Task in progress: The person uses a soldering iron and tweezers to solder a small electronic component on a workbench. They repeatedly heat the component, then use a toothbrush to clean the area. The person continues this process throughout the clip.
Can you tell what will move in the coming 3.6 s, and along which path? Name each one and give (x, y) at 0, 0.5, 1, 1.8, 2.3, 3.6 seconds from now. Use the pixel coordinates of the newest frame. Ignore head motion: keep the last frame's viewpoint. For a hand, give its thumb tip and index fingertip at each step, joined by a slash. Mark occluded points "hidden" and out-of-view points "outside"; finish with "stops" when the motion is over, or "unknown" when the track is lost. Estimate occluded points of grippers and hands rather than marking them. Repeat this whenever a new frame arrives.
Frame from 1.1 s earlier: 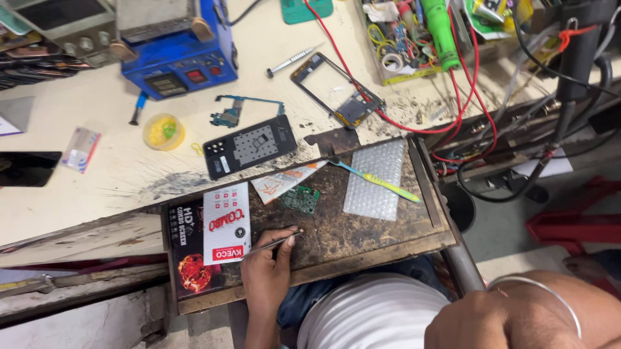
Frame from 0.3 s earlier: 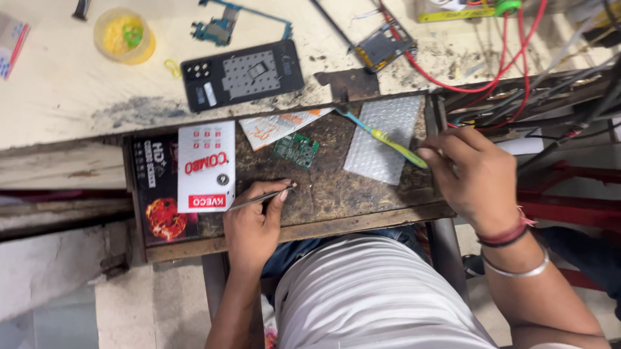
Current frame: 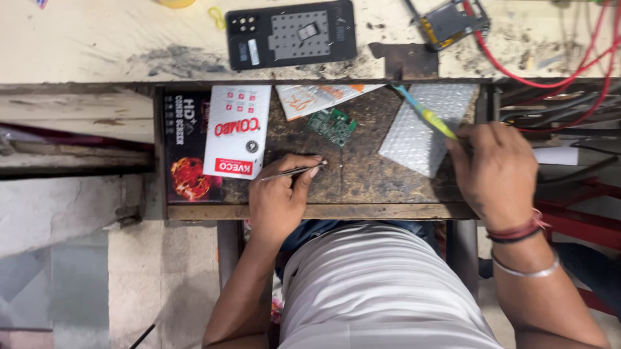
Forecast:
blue and green toothbrush: (432, 118) (388, 166) (390, 164) (378, 173) (372, 177) (383, 176)
left hand: (316, 168)/(309, 176) (318, 167)/(315, 164) (318, 167)/(314, 170) (314, 166)/(310, 162) stops
right hand: (450, 144)/(465, 137) (432, 183)/(404, 167) (434, 179)/(400, 165) (423, 193)/(390, 174) (421, 200)/(386, 179) (426, 205)/(390, 182)

